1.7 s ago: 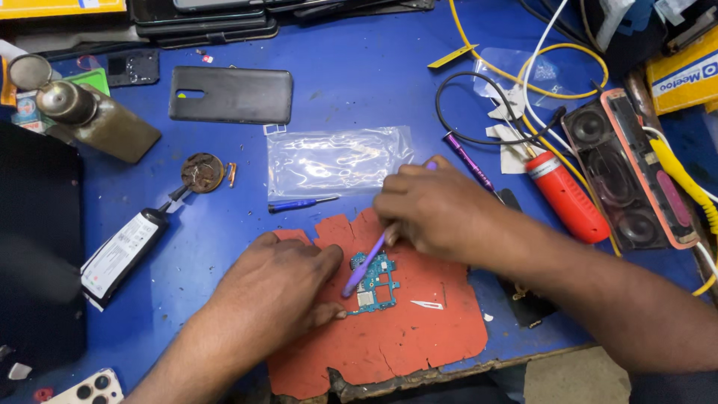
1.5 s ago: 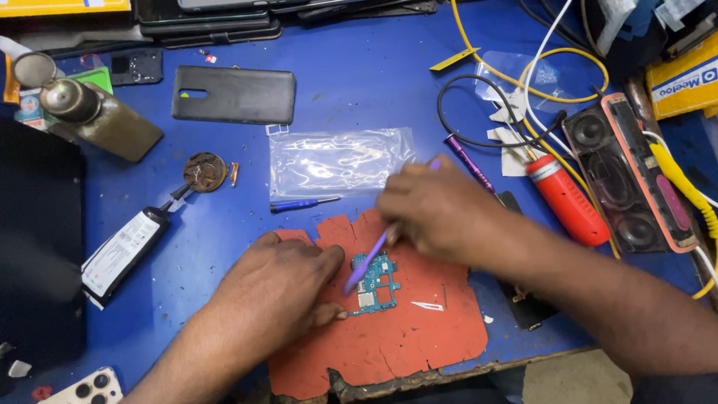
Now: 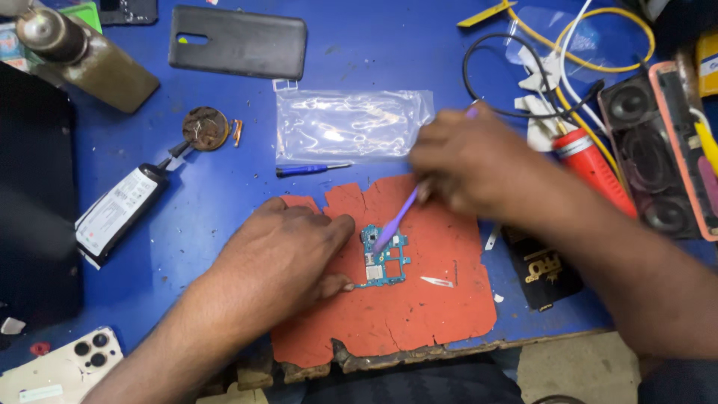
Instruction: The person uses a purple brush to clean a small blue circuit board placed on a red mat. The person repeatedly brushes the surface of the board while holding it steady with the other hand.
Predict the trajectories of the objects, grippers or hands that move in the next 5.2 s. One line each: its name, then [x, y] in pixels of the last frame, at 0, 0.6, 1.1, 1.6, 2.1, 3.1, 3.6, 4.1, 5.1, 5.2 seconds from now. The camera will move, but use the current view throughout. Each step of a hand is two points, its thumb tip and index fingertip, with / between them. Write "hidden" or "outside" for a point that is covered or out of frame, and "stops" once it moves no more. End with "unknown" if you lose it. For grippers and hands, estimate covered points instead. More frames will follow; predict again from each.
purple brush: [401, 215] [392, 216] [393, 220] [437, 134] [425, 159] [401, 209] [400, 231] [388, 236] [389, 230] [400, 213]
right hand: [422, 205]/[418, 195] [409, 200]/[418, 188] [410, 201]/[417, 190] [485, 123]/[485, 114] unknown

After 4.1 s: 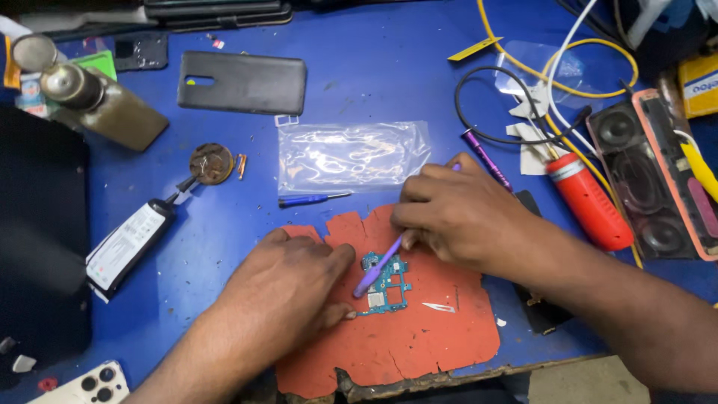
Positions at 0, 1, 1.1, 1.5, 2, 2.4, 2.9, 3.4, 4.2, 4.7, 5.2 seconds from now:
purple brush: [386, 258] [386, 253] [397, 236] [380, 262] [394, 235] [383, 260] [395, 238] [386, 256] [374, 267] [388, 233] [388, 241]
right hand: [421, 230]/[420, 220] [410, 233]/[409, 225] [410, 230]/[409, 222] [410, 232]/[411, 224] [404, 232]/[414, 220] [412, 232]/[414, 224] [407, 233]/[410, 223] [409, 235]/[407, 224] [407, 227]/[410, 219] [414, 225]/[413, 214] [417, 230]/[420, 219]

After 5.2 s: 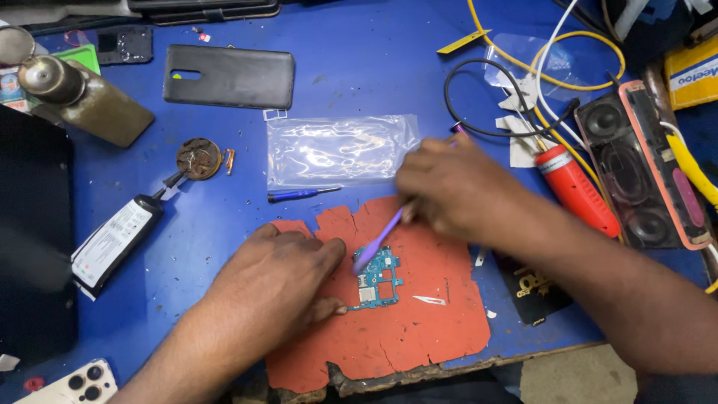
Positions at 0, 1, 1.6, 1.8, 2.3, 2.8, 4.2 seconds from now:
purple brush: [384, 233] [391, 240] [404, 220] [397, 234] [388, 245] [411, 225] [382, 251]
right hand: [413, 222]/[415, 211] [420, 223]/[421, 215] [426, 202]/[425, 196] [426, 214]/[429, 202] [430, 209]/[430, 200] [429, 212]/[427, 195] [410, 227]/[415, 216]

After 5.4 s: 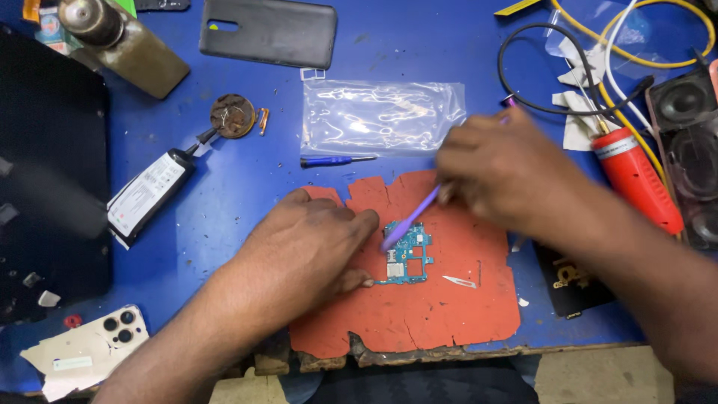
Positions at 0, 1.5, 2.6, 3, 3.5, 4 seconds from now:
purple brush: [414, 217] [416, 212] [410, 243] [434, 205] [411, 221] [419, 205]
right hand: [448, 197]/[448, 187] [453, 198]/[459, 190] [461, 206]/[455, 193] [463, 199]/[457, 184] [457, 193]/[453, 186] [462, 193]/[458, 183]

